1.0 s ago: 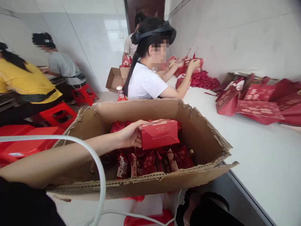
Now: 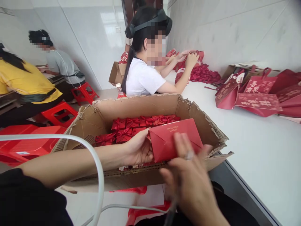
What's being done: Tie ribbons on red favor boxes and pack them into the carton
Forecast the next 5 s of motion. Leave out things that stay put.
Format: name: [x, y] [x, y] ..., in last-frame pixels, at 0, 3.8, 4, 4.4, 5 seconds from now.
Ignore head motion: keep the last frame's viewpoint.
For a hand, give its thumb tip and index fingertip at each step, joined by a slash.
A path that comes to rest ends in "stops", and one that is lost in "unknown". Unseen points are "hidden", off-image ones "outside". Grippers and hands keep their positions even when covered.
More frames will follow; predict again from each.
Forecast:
left hand: [155, 131]/[164, 137] outside unknown

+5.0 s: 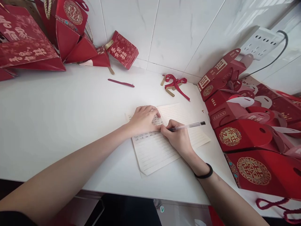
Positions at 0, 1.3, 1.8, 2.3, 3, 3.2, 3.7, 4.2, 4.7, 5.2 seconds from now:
clear pen with black cap: [186, 126] [191, 124] [206, 123] [197, 123] [195, 122] [195, 131] [146, 195] hidden hidden hidden
red floral favor box with gold characters: [31, 55] [31, 55] [31, 55] [91, 84] [112, 100] [108, 123] [122, 149] [127, 157] [129, 163] [129, 166]
left hand: [163, 126]/[159, 118] [162, 128]/[159, 119] [147, 106]/[149, 108] [97, 99]/[87, 84] [79, 113]/[92, 105] [29, 144]/[60, 132] outside/[53, 210] unknown
right hand: [163, 126]/[172, 134] [171, 122]/[180, 129] [192, 108]/[186, 115] [185, 112]/[181, 118] [188, 112]/[180, 120] [190, 117]/[185, 124] [99, 187]/[126, 162] unknown

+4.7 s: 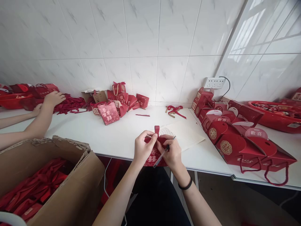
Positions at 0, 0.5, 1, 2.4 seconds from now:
left hand: [156, 134]/[155, 137] [159, 136]/[160, 138] [159, 135]/[158, 139] [155, 139]/[161, 135]

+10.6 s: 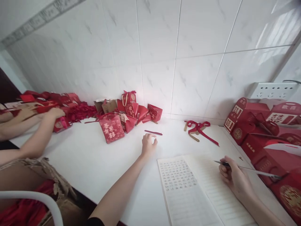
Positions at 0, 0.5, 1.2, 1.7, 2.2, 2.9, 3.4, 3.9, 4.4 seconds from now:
clear pen with black cap: [245, 169] [236, 167] outside [152, 211] outside [149, 219] [147, 212] [149, 204] [159, 203]
red floral favor box with gold characters: [112, 128] [113, 129] [139, 196] stops
left hand: [157, 140]/[158, 138] [110, 119]/[106, 116] [130, 186]/[122, 192] [128, 191]/[127, 178] [127, 194]/[136, 193] [127, 191]/[136, 187] [126, 188]/[136, 186] [127, 188]/[137, 185] outside/[124, 172]
right hand: [222, 156]/[223, 162] [214, 157]/[214, 164] [151, 209]/[155, 184] [138, 185]/[142, 188] [134, 200]/[137, 195] [134, 192]/[139, 189] [138, 195]/[140, 186] [137, 194]/[143, 188] [141, 195]/[154, 197]

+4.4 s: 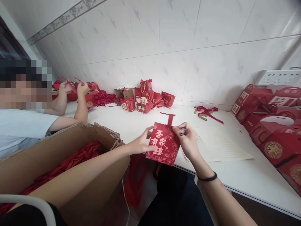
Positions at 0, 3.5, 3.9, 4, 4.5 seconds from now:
clear pen with black cap: [183, 131] hidden [108, 175] [94, 181] [88, 175]
red floral favor box with gold characters: [163, 144] outside [71, 183] [71, 180] [71, 173]
left hand: [158, 148]/[156, 125] [60, 199]/[46, 223] [66, 160]/[74, 174] [67, 157]/[75, 173] [46, 177]/[46, 196]

